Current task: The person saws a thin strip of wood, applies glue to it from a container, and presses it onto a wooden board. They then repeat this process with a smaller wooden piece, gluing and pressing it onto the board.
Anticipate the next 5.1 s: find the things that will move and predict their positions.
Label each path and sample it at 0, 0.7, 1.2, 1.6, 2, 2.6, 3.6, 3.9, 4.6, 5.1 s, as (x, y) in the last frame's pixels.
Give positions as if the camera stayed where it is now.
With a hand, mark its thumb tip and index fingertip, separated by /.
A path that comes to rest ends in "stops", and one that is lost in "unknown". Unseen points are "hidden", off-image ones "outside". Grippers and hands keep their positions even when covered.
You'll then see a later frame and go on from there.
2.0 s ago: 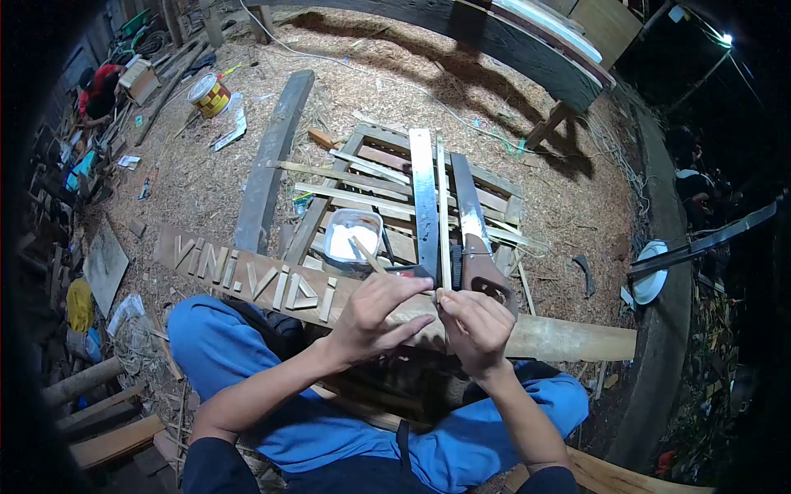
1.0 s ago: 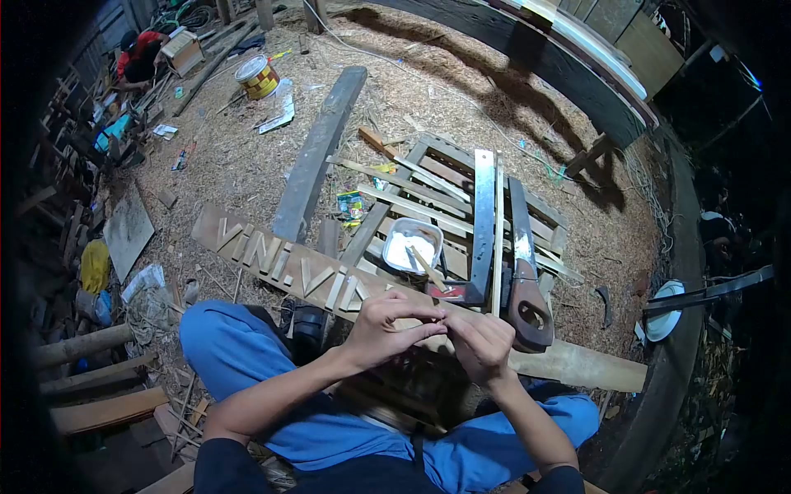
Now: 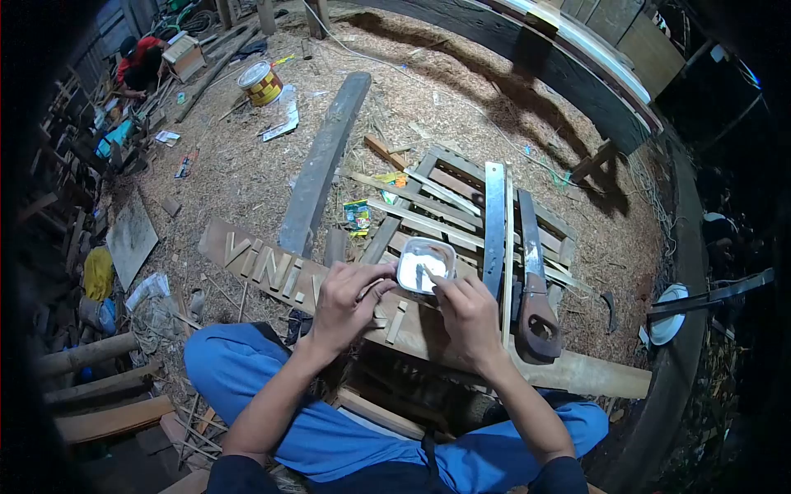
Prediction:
small wooden block: (394, 277) (393, 274) (383, 275) (372, 273) (384, 276) (431, 302) (428, 313) (432, 316) (433, 317) (439, 319)
flat wooden glue applicator stick: (436, 282) (434, 280) (427, 277) (425, 272) (473, 275) (502, 314) (490, 317) (482, 326) (472, 327) (474, 324)
left hand: (386, 282)/(392, 265) (393, 282)/(390, 264) (382, 282)/(379, 266) (371, 282)/(366, 266) (381, 285)/(378, 267) (429, 309)/(427, 291) (424, 318)/(427, 306) (432, 325)/(431, 306) (425, 321)/(432, 311) (439, 331)/(439, 310)
right hand: (440, 291)/(436, 275) (433, 286)/(434, 274) (430, 277)/(433, 267) (428, 273)/(429, 267) (489, 285)/(488, 276) (521, 336)/(535, 331) (512, 338)/(512, 317) (505, 343)/(501, 325) (488, 343)/(493, 323) (489, 343)/(498, 322)

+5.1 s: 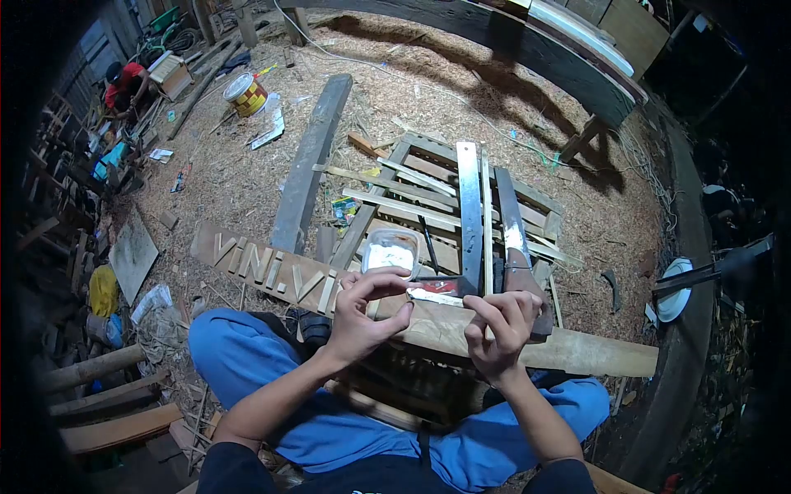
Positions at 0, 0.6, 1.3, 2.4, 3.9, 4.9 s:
right hand: (462, 319)/(469, 296) (468, 320)/(470, 298) (473, 323)/(472, 302) (463, 329)/(473, 305) (461, 335)/(470, 310) (459, 334)/(466, 310)

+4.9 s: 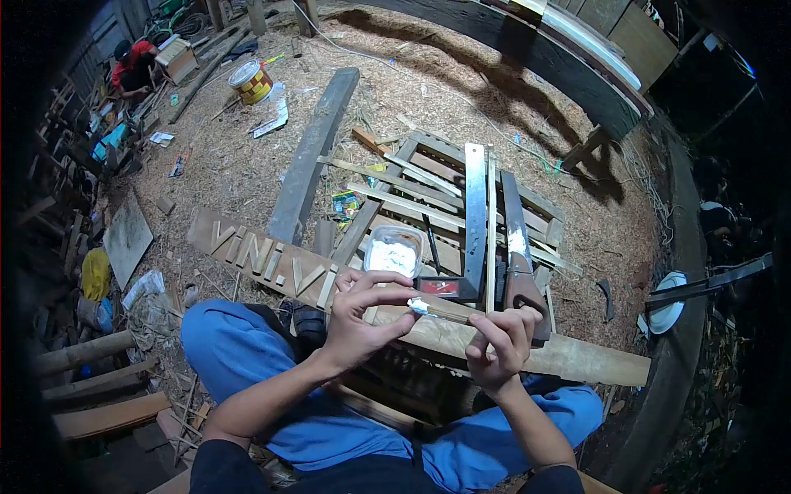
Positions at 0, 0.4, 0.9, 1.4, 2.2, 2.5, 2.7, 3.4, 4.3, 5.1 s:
right hand: (464, 336)/(472, 312) (463, 334)/(472, 313) (468, 336)/(475, 312) (463, 337)/(473, 313) (464, 336)/(468, 312) (471, 327)/(469, 308) (474, 326)/(470, 305) (463, 323)/(459, 311) (466, 320)/(456, 308) (468, 320)/(464, 309)

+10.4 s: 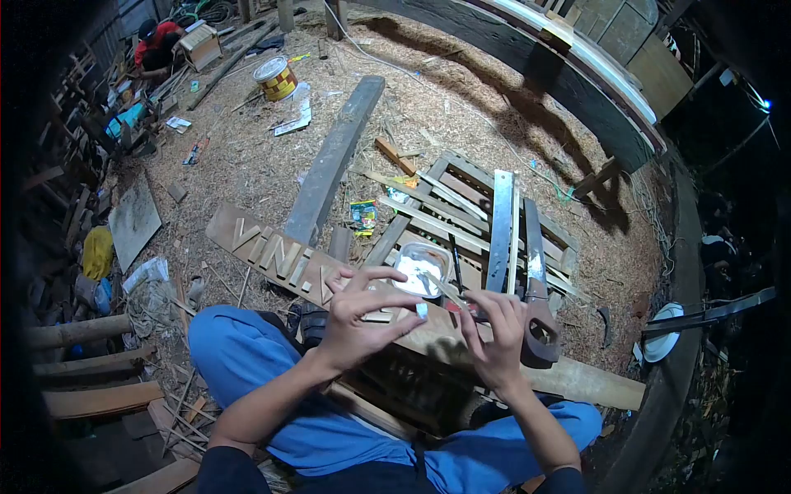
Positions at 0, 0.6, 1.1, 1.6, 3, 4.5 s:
small wooden block: (421, 310) (476, 362) (472, 368) (472, 362) (453, 346) (449, 353)
left hand: (417, 323)/(417, 302) (467, 364)/(480, 349) (463, 370)/(478, 354) (460, 364)/(479, 347) (423, 353)/(441, 327) (432, 354)/(447, 344)
right hand: (464, 313)/(470, 289) (485, 365)/(479, 354) (478, 371)/(461, 361) (478, 362)/(461, 356) (448, 348)/(454, 334) (453, 359)/(461, 344)

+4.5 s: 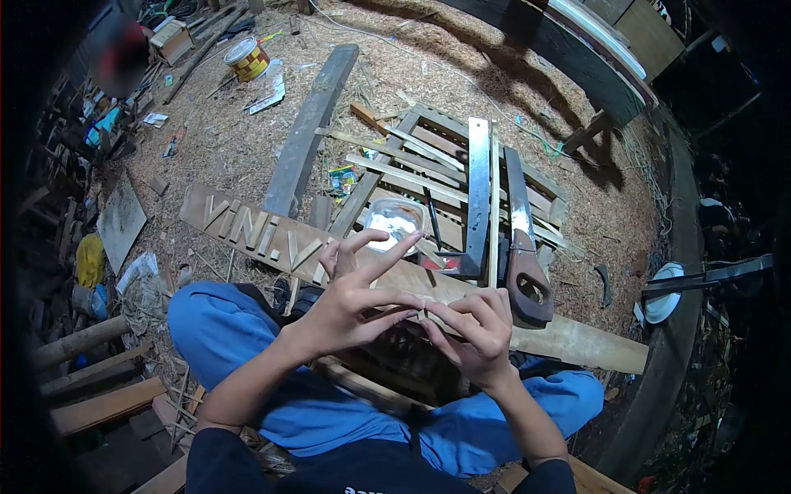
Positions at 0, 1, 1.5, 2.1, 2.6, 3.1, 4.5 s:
small wooden block: (421, 314) (380, 298) (380, 297) (381, 297) (383, 303) stops
left hand: (403, 315)/(418, 303) (363, 303)/(361, 285) (368, 306)/(370, 292) (366, 306)/(372, 290) (364, 312)/(377, 298) stops
right hand: (427, 320)/(432, 302) (388, 304)/(392, 292) (389, 305)/(393, 293) (388, 306)/(393, 291) (394, 318)/(387, 295) stops

